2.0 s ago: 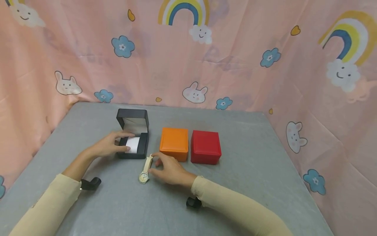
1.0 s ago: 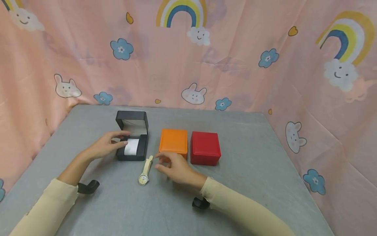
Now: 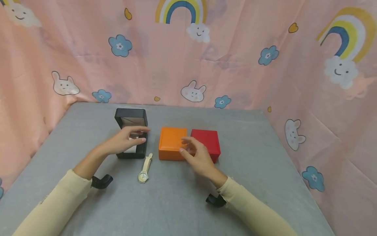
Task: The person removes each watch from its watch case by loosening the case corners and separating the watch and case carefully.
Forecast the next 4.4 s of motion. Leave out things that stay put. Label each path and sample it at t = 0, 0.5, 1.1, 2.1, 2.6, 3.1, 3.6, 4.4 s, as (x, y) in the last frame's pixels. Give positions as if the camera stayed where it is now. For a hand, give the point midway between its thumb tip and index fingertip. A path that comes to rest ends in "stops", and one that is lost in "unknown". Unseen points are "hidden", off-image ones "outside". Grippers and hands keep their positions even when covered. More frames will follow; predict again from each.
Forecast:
left hand: (154, 135) (167, 133) (174, 138) (175, 140) (175, 139) (175, 139) (175, 136) (175, 129)

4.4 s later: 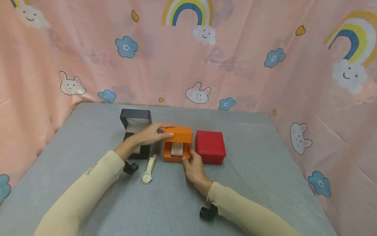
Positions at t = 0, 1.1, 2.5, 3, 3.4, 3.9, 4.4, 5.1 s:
left hand: (180, 130) (176, 117) (169, 128) (172, 131) (178, 135) (181, 141) stops

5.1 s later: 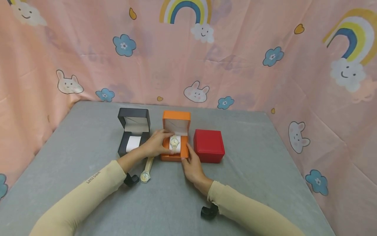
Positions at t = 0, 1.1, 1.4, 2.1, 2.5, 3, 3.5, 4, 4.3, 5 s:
left hand: (180, 142) (179, 142) (179, 140) (180, 138) (178, 137) (176, 138) (174, 139) (171, 141) (171, 142) (174, 143)
right hand: (190, 149) (190, 149) (190, 149) (190, 149) (190, 149) (189, 149) (188, 144) (183, 142) (179, 143) (174, 145)

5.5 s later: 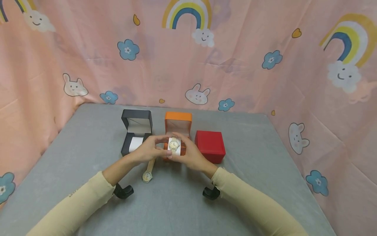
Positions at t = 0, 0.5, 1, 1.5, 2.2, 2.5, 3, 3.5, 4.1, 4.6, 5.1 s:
right hand: (176, 144) (177, 143) (175, 148) (176, 147) (176, 144) (175, 144) (176, 145) (176, 147) (176, 143) (177, 142) (179, 136)

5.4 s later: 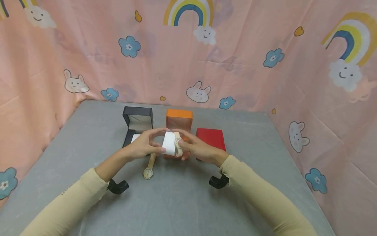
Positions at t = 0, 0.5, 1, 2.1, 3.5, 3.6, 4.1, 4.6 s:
cream strap wristwatch: (178, 144) (181, 143) (183, 143) (185, 150) (186, 163) (185, 164) (186, 172) (184, 181)
right hand: (179, 137) (181, 137) (186, 135) (187, 141) (190, 154) (189, 155) (191, 165) (188, 172)

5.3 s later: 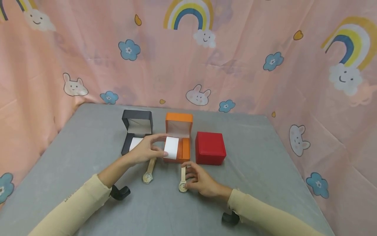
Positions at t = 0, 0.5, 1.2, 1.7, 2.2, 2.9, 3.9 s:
left hand: (174, 144) (175, 143) (175, 144) (176, 144) (179, 143) (181, 142) (181, 145)
right hand: (188, 175) (190, 174) (189, 174) (190, 172) (194, 168) stops

